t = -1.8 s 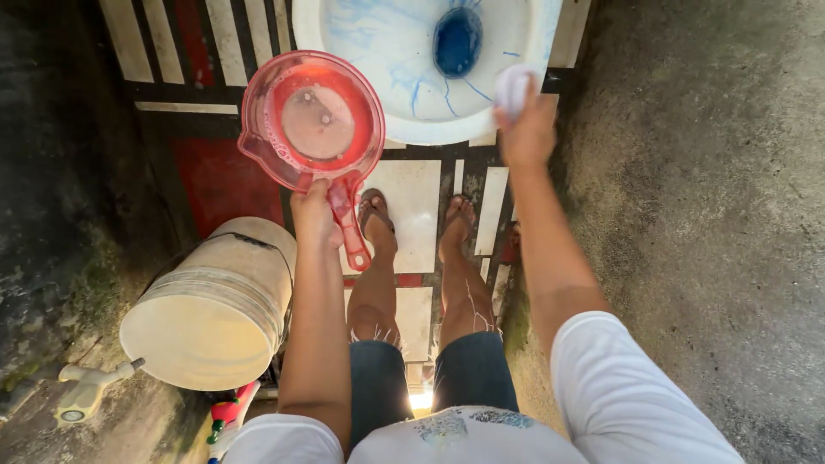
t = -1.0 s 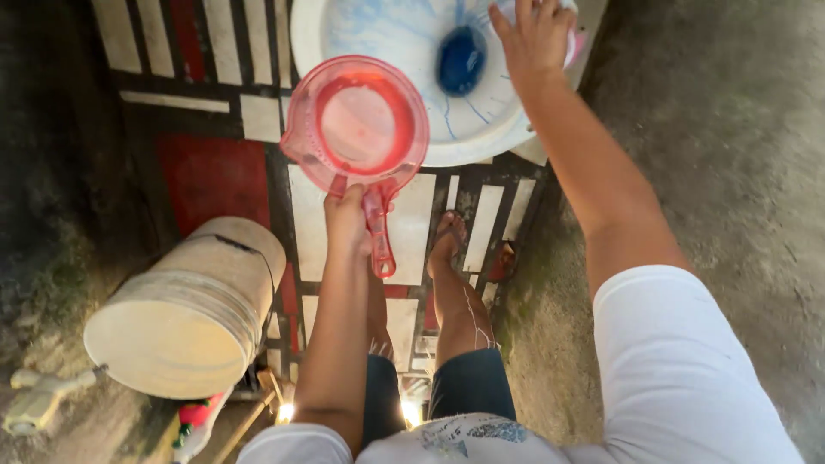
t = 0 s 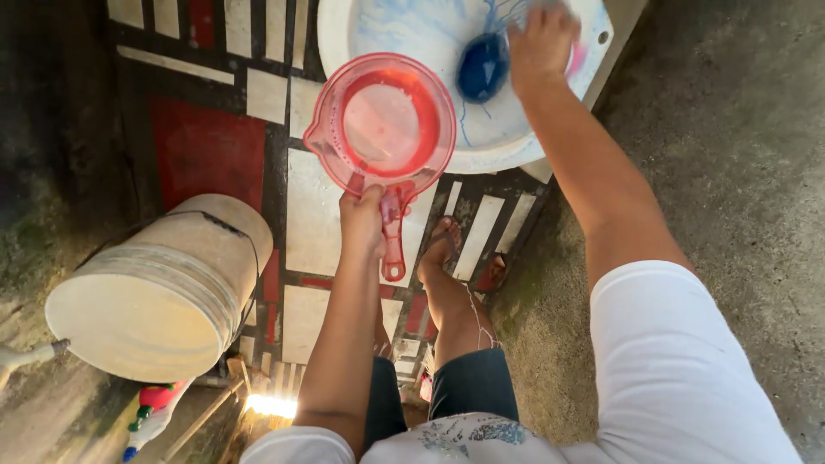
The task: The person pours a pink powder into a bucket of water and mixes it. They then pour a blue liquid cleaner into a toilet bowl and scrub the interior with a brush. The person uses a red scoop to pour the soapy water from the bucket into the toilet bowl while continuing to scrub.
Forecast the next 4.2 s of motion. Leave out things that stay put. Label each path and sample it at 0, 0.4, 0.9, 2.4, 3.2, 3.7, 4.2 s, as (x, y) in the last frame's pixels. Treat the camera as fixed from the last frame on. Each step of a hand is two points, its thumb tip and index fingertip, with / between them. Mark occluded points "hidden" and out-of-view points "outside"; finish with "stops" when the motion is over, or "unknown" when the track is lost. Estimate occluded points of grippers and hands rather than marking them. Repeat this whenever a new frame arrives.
red plastic water scoop: (383, 129) (340, 128) (312, 114) (280, 44) (278, 35) (263, 49) (258, 71)
white scrub brush with pink bristles: (567, 49) (537, 77) (455, 128) (411, 2) (399, 18) outside hidden
left hand: (381, 185)/(378, 157) (351, 185)/(352, 164) (321, 175)/(320, 152) (316, 123)/(313, 101) (314, 112)/(317, 92) (310, 125)/(313, 108) (308, 151)/(260, 123)
right hand: (526, 60)/(518, 28) (485, 123)/(492, 93) (455, 129)/(465, 113) (403, 19)/(420, 13) (411, 34)/(408, 22) (397, 33)/(409, 27) (373, 86)/(385, 76)

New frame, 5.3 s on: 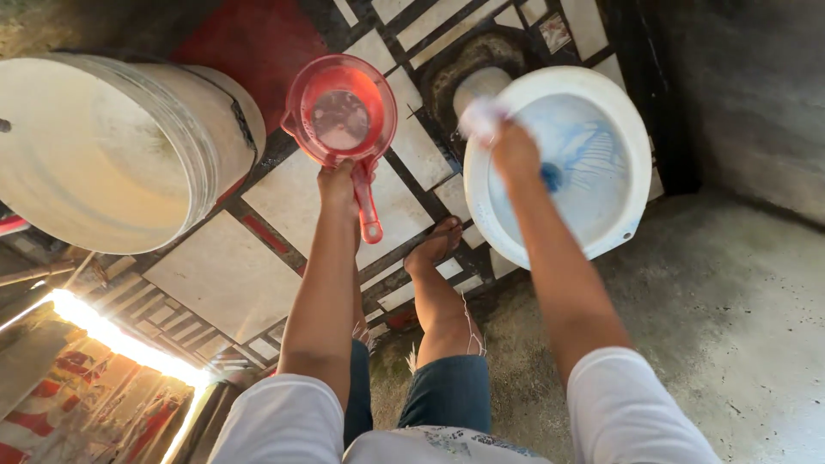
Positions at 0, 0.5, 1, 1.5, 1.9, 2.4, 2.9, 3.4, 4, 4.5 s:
red plastic water scoop: (340, 119) (344, 127) (293, 131) (71, 189) (156, 169) (164, 170) hidden hidden hidden hidden
white scrub brush with pink bristles: (482, 121) (521, 81) (486, 107) (297, 136) (327, 155) (459, 163) (481, 128) (559, 80) (630, 167) (628, 177)
left hand: (351, 158)/(344, 142) (358, 168)/(357, 155) (324, 179)/(319, 158) (161, 197)/(165, 179) (174, 184)/(181, 176) (422, 158)/(422, 134) (498, 185)/(465, 135) (492, 129)/(513, 68) (483, 126)/(504, 62) (539, 136)/(565, 71)
right hand: (485, 138)/(501, 122) (504, 119)/(511, 112) (489, 128)/(501, 113) (308, 153)/(314, 131) (330, 176)/(345, 156) (448, 179)/(467, 168) (486, 123)/(507, 112) (543, 100)/(569, 97) (610, 165)/(612, 180) (610, 182)/(621, 184)

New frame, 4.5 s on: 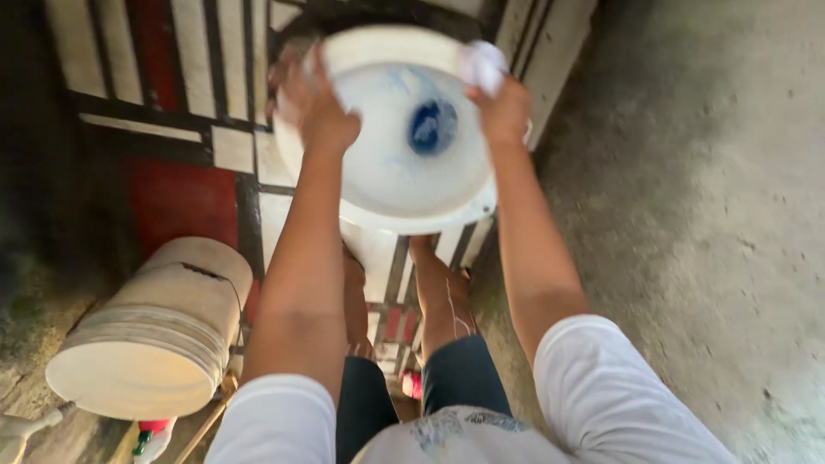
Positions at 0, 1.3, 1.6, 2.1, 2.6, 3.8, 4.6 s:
white scrub brush with pink bristles: (482, 68) (498, 182) (513, 135) (525, 140) (507, 188) (516, 166) (516, 131)
left hand: (357, 118)/(314, 52) (471, 204)/(501, 167) (491, 159)/(512, 116) (501, 161)/(529, 123) (487, 195)/(519, 166) (501, 176)/(523, 142) (500, 147)/(511, 110)
right hand: (466, 90)/(483, 79) (480, 206)/(530, 210) (407, 214)/(472, 218) (408, 215)/(468, 210) (430, 195)/(485, 191) (422, 204)/(486, 194) (426, 211)/(488, 202)

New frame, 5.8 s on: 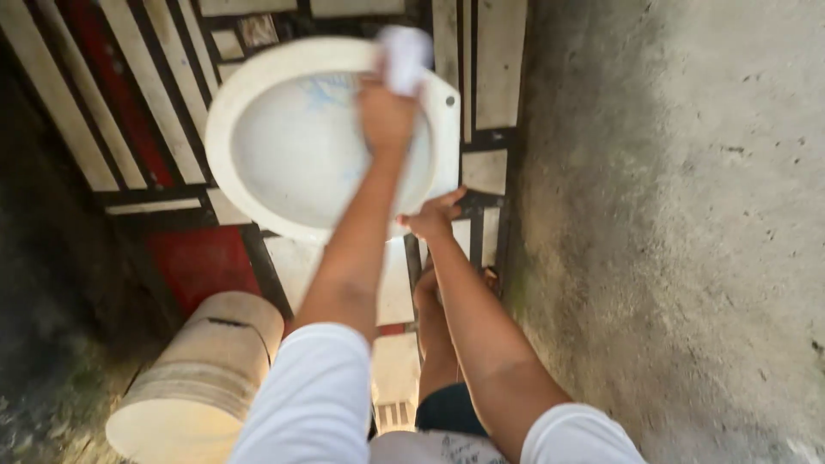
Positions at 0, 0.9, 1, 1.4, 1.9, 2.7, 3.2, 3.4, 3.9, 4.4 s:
white scrub brush with pink bristles: (402, 61) (220, 100) (249, 119) (273, 161) (262, 166) (364, 168) (363, 105) (376, 159) (366, 119) (357, 130)
left hand: (399, 64)/(350, 24) (259, 121)/(189, 102) (270, 126)/(202, 101) (295, 183)/(252, 142) (287, 163)/(286, 150) (344, 147)/(351, 131) (350, 115)/(355, 101) (354, 111)/(355, 102) (362, 116)/(358, 115) (347, 108)/(350, 98)
right hand: (398, 217)/(466, 189) (410, 215)/(479, 189) (407, 216)/(477, 190) (405, 206)/(472, 179) (406, 204)/(476, 178) (405, 199)/(476, 169) (406, 212)/(478, 183) (408, 216)/(478, 182) (404, 208)/(475, 178) (405, 206)/(475, 173)

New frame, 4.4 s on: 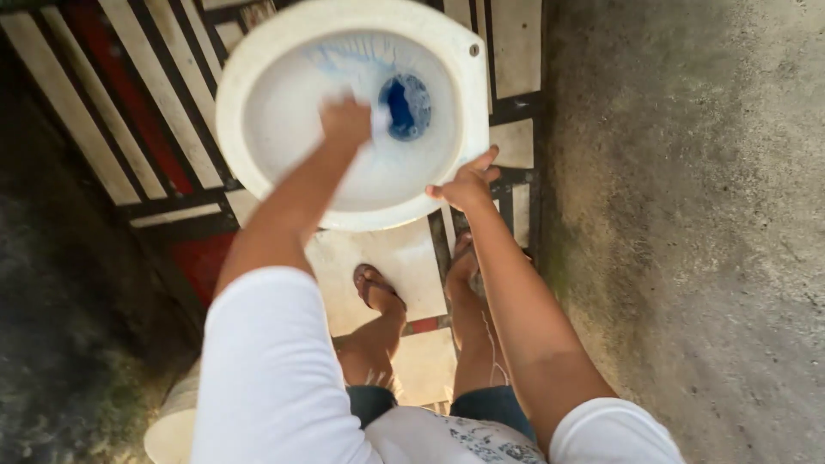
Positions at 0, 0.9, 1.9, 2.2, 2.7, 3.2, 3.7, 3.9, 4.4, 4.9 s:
white scrub brush with pink bristles: (370, 120) (377, 121) (324, 154) (334, 159) (304, 166) (315, 175) (380, 182) (319, 167) (310, 150) (313, 101)
left hand: (358, 96)/(360, 87) (371, 115)/(374, 103) (324, 173)/(327, 145) (355, 201)/(339, 181) (253, 184)/(237, 175) (258, 190)/(242, 181) stops
right hand: (428, 190)/(501, 148) (430, 191)/(502, 150) (430, 185)/(496, 146) (334, 171)/(352, 157) (301, 183)/(314, 135) (322, 195)/(315, 144) (383, 203)/(361, 168) (329, 196)/(318, 151) (309, 178)/(321, 127) (315, 121)/(318, 82)

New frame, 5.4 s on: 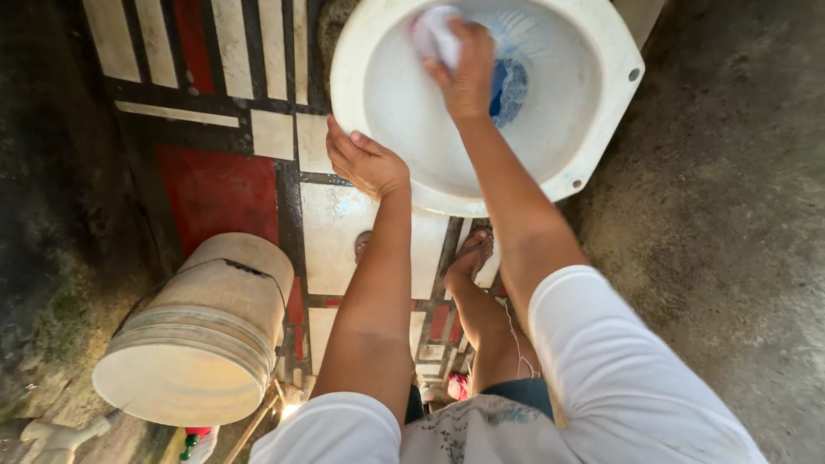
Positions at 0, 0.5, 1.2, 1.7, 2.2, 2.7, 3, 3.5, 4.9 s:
white scrub brush with pink bristles: (437, 39) (478, 48) (480, 78) (440, 46) (512, 51) (514, 54) (427, 69) (479, 72) (416, 129)
right hand: (425, 90)/(442, 53) (447, 64)/(493, 44) (470, 61)/(501, 76) (426, 49)/(465, 44) (517, 52)/(516, 50) (523, 30)/(530, 53) (408, 84)/(446, 58) (484, 55)/(498, 84) (429, 154)/(418, 113)

